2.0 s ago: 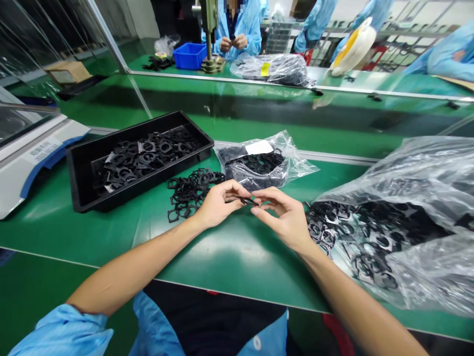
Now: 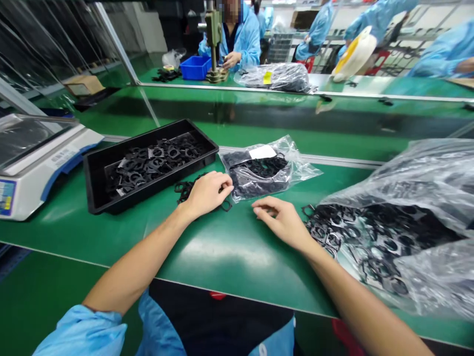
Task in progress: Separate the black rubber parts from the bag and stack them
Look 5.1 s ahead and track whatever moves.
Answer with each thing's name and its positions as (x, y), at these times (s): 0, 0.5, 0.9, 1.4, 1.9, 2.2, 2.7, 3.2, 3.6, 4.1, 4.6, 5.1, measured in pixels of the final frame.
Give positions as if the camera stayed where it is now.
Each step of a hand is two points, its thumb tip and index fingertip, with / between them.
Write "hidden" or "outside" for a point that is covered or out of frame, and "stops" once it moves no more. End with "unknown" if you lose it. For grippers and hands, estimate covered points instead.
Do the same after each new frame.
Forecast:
black rubber ring part: hidden hidden hidden hidden (298, 213) (284, 228) (247, 219) (249, 216) (254, 200) stops
left hand: (231, 183)/(230, 186) (229, 189)/(231, 189) (229, 188)/(227, 193) (222, 194)/(227, 200) (221, 191)/(232, 191) (226, 190)/(235, 189) (236, 189)/(242, 185) (241, 192)/(249, 190) (248, 197)/(249, 196) (247, 195)/(249, 192) (247, 196)/(247, 196) (249, 196)/(247, 198)
right hand: (256, 207)/(250, 209) (262, 216)/(258, 220) (326, 211)/(322, 214) (316, 224)/(311, 217) (296, 209)/(299, 218) (288, 206)/(292, 214) (242, 215)/(245, 222) (253, 208)/(252, 199) (257, 197)/(258, 194) (255, 200)/(254, 195) stops

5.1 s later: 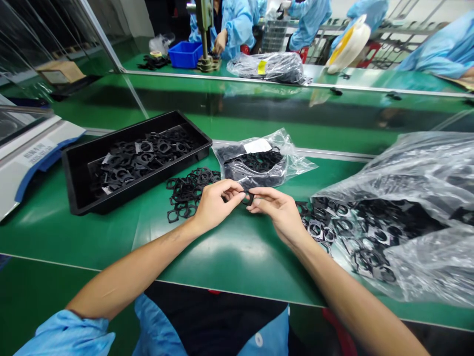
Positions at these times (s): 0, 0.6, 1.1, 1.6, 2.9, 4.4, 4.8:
left hand: (245, 192)/(243, 194) (246, 194)/(244, 195) (245, 194)/(243, 193) (245, 195)/(244, 194) (248, 197)/(243, 196) (251, 209)/(247, 201) (253, 198)/(246, 195)
right hand: (251, 198)/(250, 191) (254, 197)/(253, 190) (257, 196)/(256, 190) (257, 194)/(259, 194) (253, 198)/(257, 198) stops

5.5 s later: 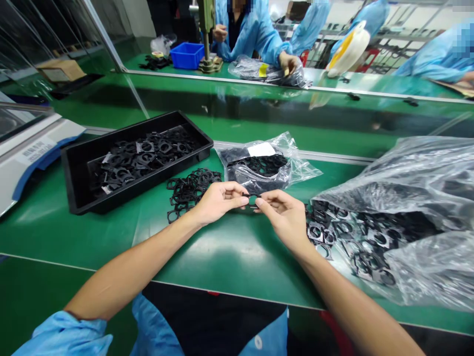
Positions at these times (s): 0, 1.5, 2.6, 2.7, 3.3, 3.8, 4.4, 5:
left hand: (253, 201)/(247, 197) (253, 199)/(251, 196) (252, 197)/(247, 193) (252, 197)/(246, 193) (251, 198)/(247, 194) (252, 197)/(246, 194) (253, 203)/(248, 200) (252, 208)/(248, 207)
right hand: (253, 198)/(260, 201) (253, 200)/(255, 193) (254, 199)/(253, 202) (254, 199)/(253, 201) (253, 197)/(253, 206) (253, 198)/(251, 204) (252, 197)/(255, 210) (251, 200)/(251, 199)

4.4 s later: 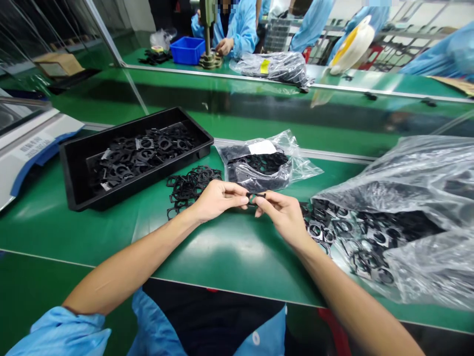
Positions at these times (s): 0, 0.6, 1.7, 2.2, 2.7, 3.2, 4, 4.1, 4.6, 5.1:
left hand: (254, 201)/(249, 198) (254, 206)/(249, 205) (255, 204)/(244, 202) (253, 194)/(246, 192) (252, 199)/(249, 202) (253, 199)/(247, 200) (252, 190)/(243, 190) (254, 192)/(245, 191) (256, 198)/(249, 196) (253, 199)/(253, 195)
right hand: (254, 195)/(256, 208) (253, 197)/(252, 196) (252, 195)/(253, 199) (254, 193)/(255, 198) (254, 195)/(254, 201) (255, 195)/(258, 207) (254, 196)/(256, 193) (254, 197)/(258, 193) stops

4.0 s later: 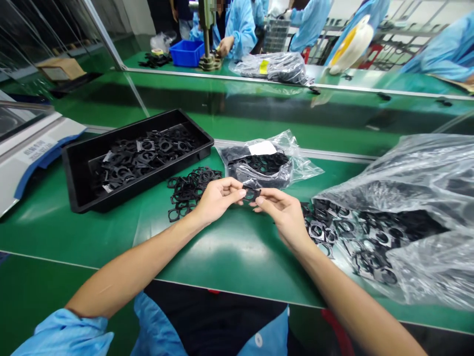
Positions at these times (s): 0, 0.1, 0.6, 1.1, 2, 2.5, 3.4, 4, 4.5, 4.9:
black rubber ring part: (250, 195) (254, 197) (255, 203) (256, 201) (255, 196) (256, 199) (256, 203) (257, 206) (252, 195) hidden
left hand: (252, 191)/(243, 191) (254, 193)/(246, 192) (257, 199)/(250, 197) (253, 200)/(253, 196) (253, 198)/(251, 194) (251, 200)/(252, 193) (252, 202)/(251, 201) (253, 204)/(253, 204) (249, 192)/(249, 193) (190, 143)/(194, 140)
right hand: (255, 197)/(257, 194) (255, 198)/(258, 194) (254, 202)/(258, 200) (257, 200)/(259, 197) (259, 199)/(256, 195) (256, 201)/(265, 201) (252, 205)/(261, 203) (250, 207)/(259, 205) (252, 196)/(260, 193) (248, 197)/(251, 192)

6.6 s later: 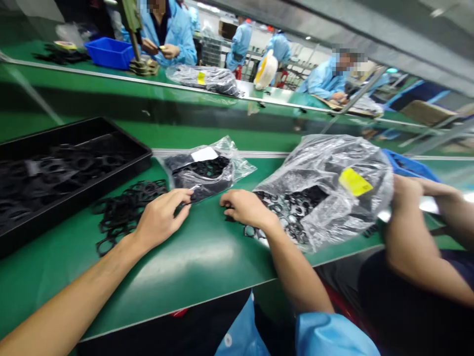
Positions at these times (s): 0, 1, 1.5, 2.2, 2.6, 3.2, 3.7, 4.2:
black rubber ring part: (229, 210) (206, 219) (195, 220) (192, 194) (192, 197) stops
left hand: (185, 204)/(187, 205) (190, 214)/(185, 215) (187, 207)/(188, 205) (186, 191)/(185, 188) (189, 193)/(186, 192) (187, 194)/(186, 194) stops
right hand: (226, 210)/(221, 209) (203, 226)/(204, 214) (196, 227)/(188, 217) (197, 198)/(199, 191) (196, 200)/(198, 193) (193, 203)/(196, 195) (193, 202)/(197, 195) (196, 199)/(199, 197)

